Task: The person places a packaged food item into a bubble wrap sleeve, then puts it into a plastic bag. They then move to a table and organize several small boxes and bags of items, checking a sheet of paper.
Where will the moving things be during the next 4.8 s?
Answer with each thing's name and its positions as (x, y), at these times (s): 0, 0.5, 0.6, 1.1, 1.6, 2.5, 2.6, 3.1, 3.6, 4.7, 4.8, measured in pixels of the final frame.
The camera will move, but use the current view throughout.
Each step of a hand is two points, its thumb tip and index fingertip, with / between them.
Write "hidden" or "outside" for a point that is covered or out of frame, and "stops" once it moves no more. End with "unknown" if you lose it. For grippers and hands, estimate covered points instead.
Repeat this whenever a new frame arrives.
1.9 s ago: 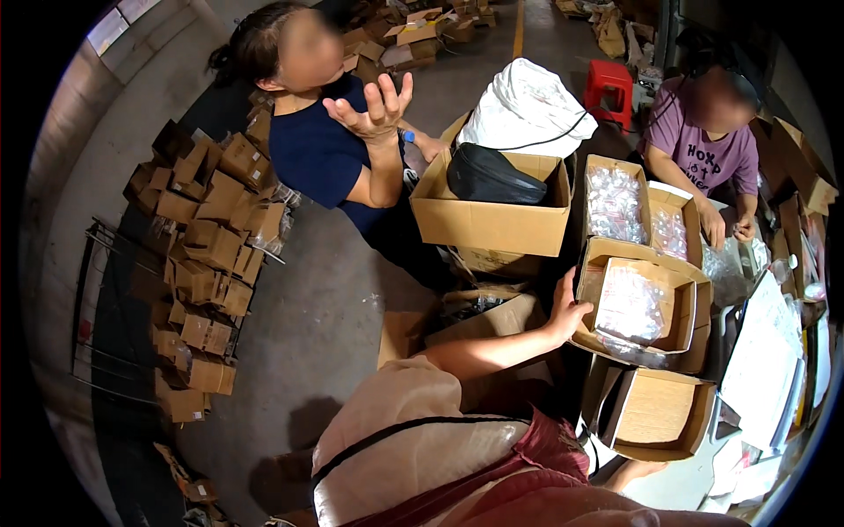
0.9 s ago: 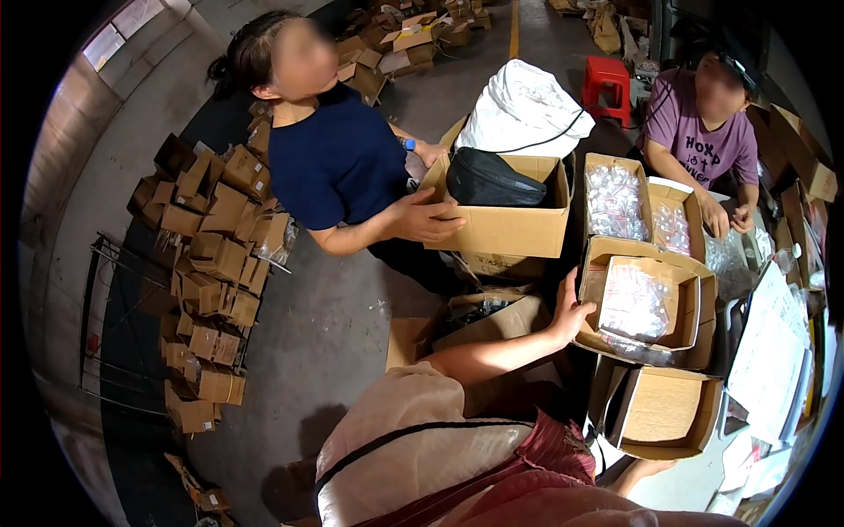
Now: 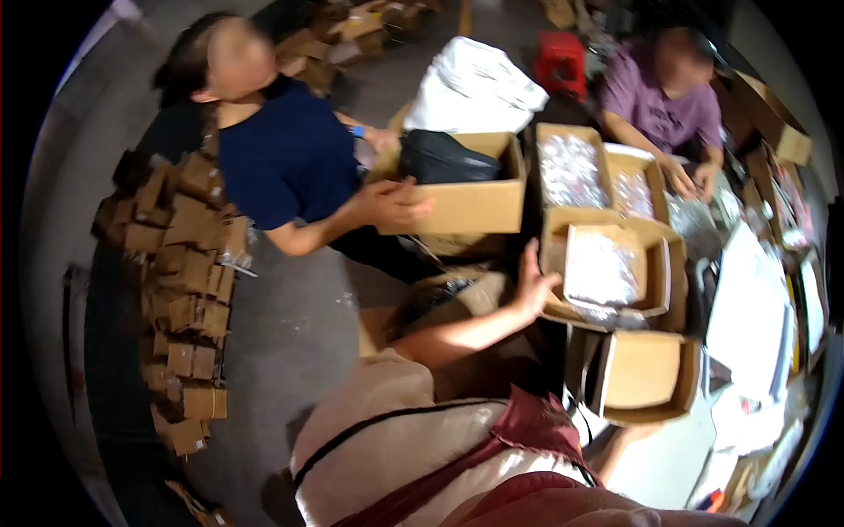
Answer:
empty cardboard tray with white edges: (648, 375) (648, 375) (648, 375) (648, 375) (648, 375) (648, 375) (648, 375) (648, 375) (648, 375) (649, 380) (647, 412)
left hand: (556, 275)/(535, 238) (547, 273)/(536, 237) (545, 273)/(535, 237) (549, 274)/(535, 238) (549, 275)/(536, 239) (548, 273)/(536, 238) (548, 273)/(536, 238) (549, 273)/(536, 238) (556, 273)/(536, 237) (589, 391)/(608, 373) (592, 412)/(608, 400)
right hand: (655, 403)/(663, 403) (652, 404)/(664, 402) (651, 404)/(663, 401) (651, 402)/(666, 401) (652, 404)/(665, 402) (648, 404)/(662, 400) (648, 403)/(662, 399) (648, 404)/(661, 400) (657, 397)/(658, 391) (629, 455)/(638, 446) (641, 456)/(646, 445)

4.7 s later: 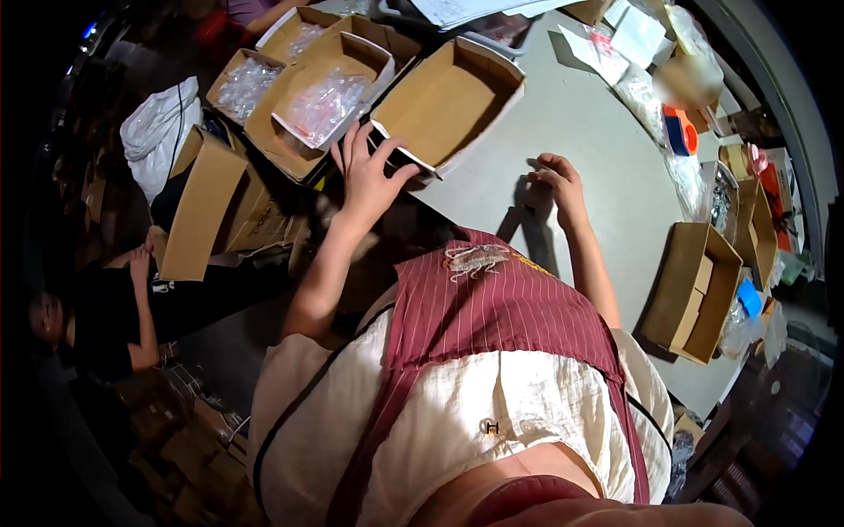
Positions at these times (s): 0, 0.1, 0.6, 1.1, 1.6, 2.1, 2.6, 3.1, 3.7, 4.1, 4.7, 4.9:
empty cardboard tray with white edges: (447, 105) (477, 123) (543, 152) (521, 151) (518, 152) (510, 140) (578, 173) (634, 193) (633, 195) (631, 194) (636, 190) (638, 188)
left hand: (418, 172)/(406, 144) (438, 179)/(430, 156) (478, 202)/(496, 199) (443, 142)/(450, 128) (457, 146)/(468, 130) (439, 129)/(455, 116) (495, 114)/(510, 104) (552, 85)/(517, 50) (578, 95)/(565, 59) (576, 111)/(579, 91) (539, 114)/(534, 88) (553, 110)/(546, 81)
right hand: (542, 168)/(541, 155) (545, 155)/(542, 146) (586, 190)/(592, 166) (552, 194)/(564, 165) (520, 224)/(541, 190) (515, 215)/(537, 184) (578, 242)/(600, 222) (605, 236)/(630, 231) (607, 240)/(631, 231) (603, 239)/(628, 233) (610, 232)/(634, 228) (611, 231)/(635, 227)

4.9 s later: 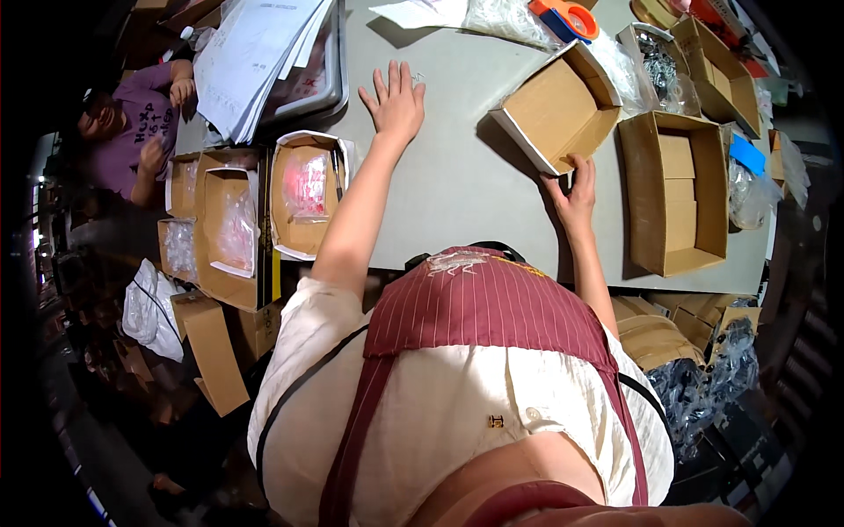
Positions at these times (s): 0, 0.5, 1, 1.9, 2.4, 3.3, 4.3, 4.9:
empty cardboard tray with white edges: (558, 108) (559, 106) (560, 104) outside outside stops
left hand: (423, 88)/(400, 65) (438, 110)/(401, 84) (448, 110)/(417, 79) (453, 117)/(425, 90) (454, 117)/(419, 89) (454, 113)/(424, 89) (458, 113)/(435, 89) (454, 112)/(426, 85)
right hand: (547, 175)/(571, 156) (546, 171)/(573, 153) (548, 171)/(572, 153) outside outside (319, 41)/(318, 48) (307, 70)/(311, 68) (297, 88)/(303, 100)

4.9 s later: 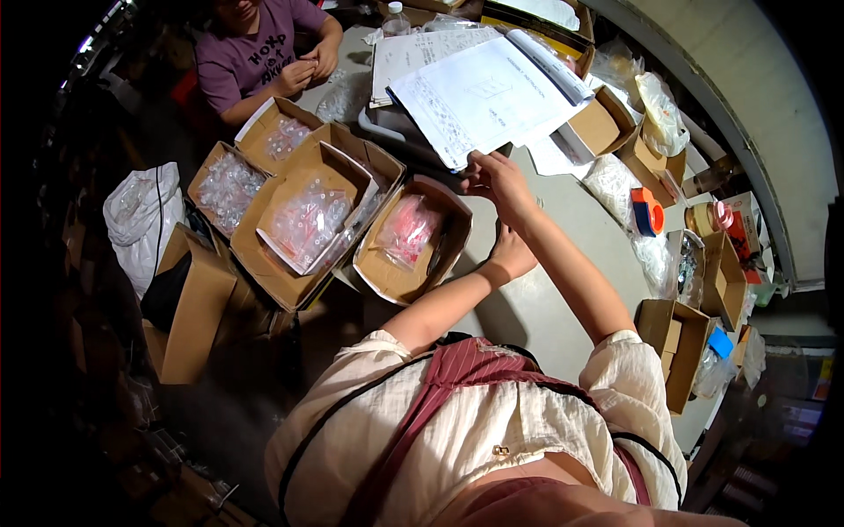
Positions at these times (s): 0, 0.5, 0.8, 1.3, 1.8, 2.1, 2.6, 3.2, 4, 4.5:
right hand: (475, 152)/(468, 163) (422, 151)/(426, 136) (422, 143)/(427, 112) (424, 148)/(418, 109) stops

